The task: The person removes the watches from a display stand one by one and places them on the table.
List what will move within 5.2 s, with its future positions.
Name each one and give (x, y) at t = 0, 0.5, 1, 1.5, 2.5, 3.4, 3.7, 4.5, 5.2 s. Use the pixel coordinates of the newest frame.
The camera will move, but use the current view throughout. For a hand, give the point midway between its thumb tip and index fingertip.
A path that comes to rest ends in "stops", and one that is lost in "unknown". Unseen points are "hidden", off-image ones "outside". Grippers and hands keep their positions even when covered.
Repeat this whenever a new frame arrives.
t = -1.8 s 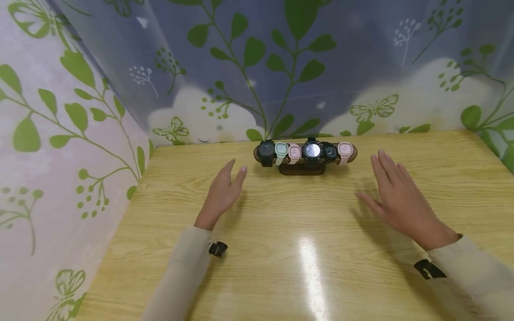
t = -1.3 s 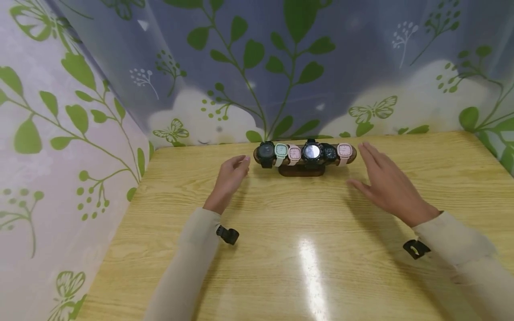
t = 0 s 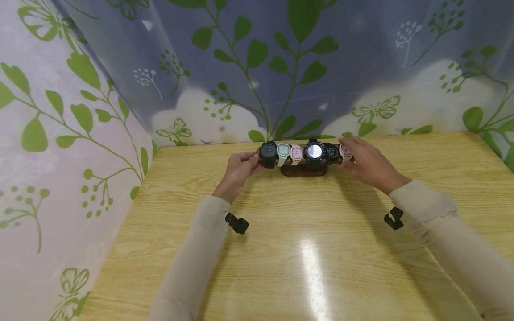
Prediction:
pale pink square watch: (346, 152) (346, 153) (353, 151) (363, 151) (372, 168) (344, 185) (327, 189) (297, 193) (282, 195)
right hand: (336, 153) (337, 154) (343, 153) (350, 154) (361, 168) (337, 182) (323, 187) (295, 190) (284, 194)

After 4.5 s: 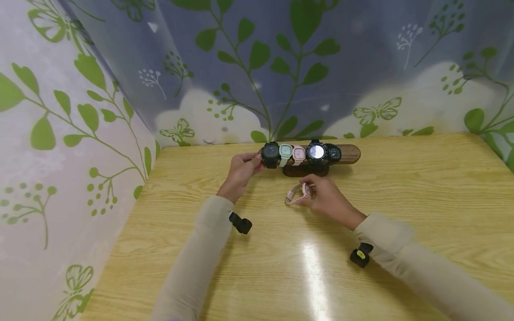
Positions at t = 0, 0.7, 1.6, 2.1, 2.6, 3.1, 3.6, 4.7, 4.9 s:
pale pink square watch: (299, 193) (284, 195) stops
right hand: (297, 190) (285, 194) (282, 196) (286, 193) (315, 186) (345, 179) (354, 164) (328, 156) (326, 156)

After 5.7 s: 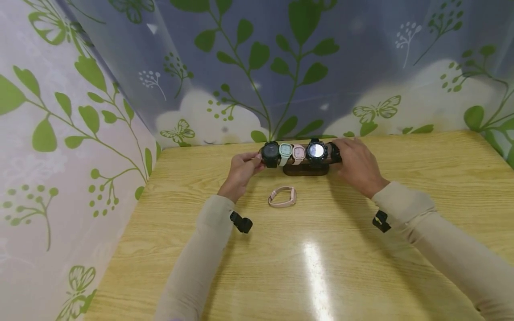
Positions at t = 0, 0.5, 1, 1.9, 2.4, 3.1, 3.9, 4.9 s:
slim black watch: (336, 153) (345, 153) (357, 153) (366, 167) (357, 178) (336, 188) (318, 193) (313, 195)
right hand: (330, 156) (338, 155) (348, 156) (360, 167) (353, 179) (333, 187) (317, 193) (314, 195)

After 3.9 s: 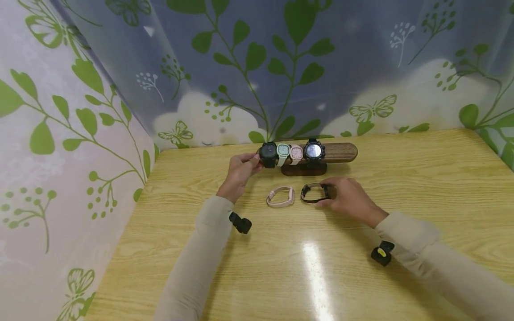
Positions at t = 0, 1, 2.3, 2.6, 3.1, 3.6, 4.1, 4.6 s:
right hand: (315, 192) (312, 194) (348, 176) (357, 167) (341, 153) (319, 153) (314, 154) (321, 154)

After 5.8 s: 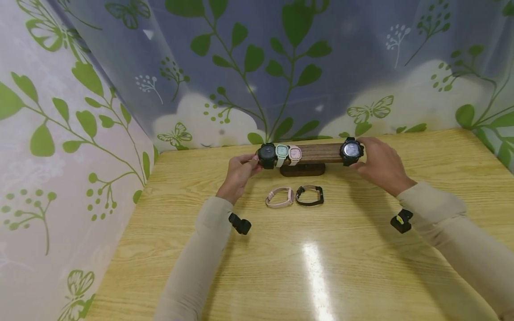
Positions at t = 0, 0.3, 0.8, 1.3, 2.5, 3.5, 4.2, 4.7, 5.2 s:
chunky black watch with shiny dial: (351, 151) (357, 151) (369, 156) (371, 171) (347, 190) (339, 191) stops
right hand: (349, 154) (355, 155) (365, 159) (366, 173) (346, 188) (338, 192) (344, 185) (350, 164) (345, 150)

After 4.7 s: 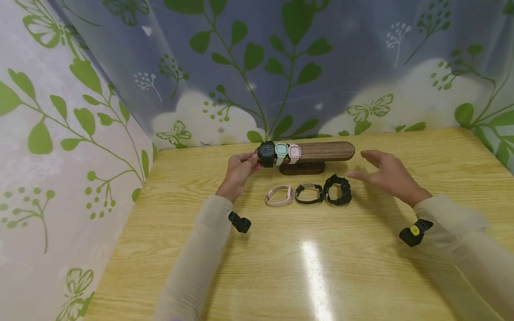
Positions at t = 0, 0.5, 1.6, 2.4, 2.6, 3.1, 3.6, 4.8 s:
black watch with dark round dial: (267, 152) (267, 152) (267, 152) (266, 152) (266, 152) (260, 151) (254, 154) (269, 179)
left hand: (258, 156) (258, 156) (256, 149) (269, 150) (269, 150) (264, 151) (257, 152) (273, 177)
right hand: (350, 162) (345, 149) stops

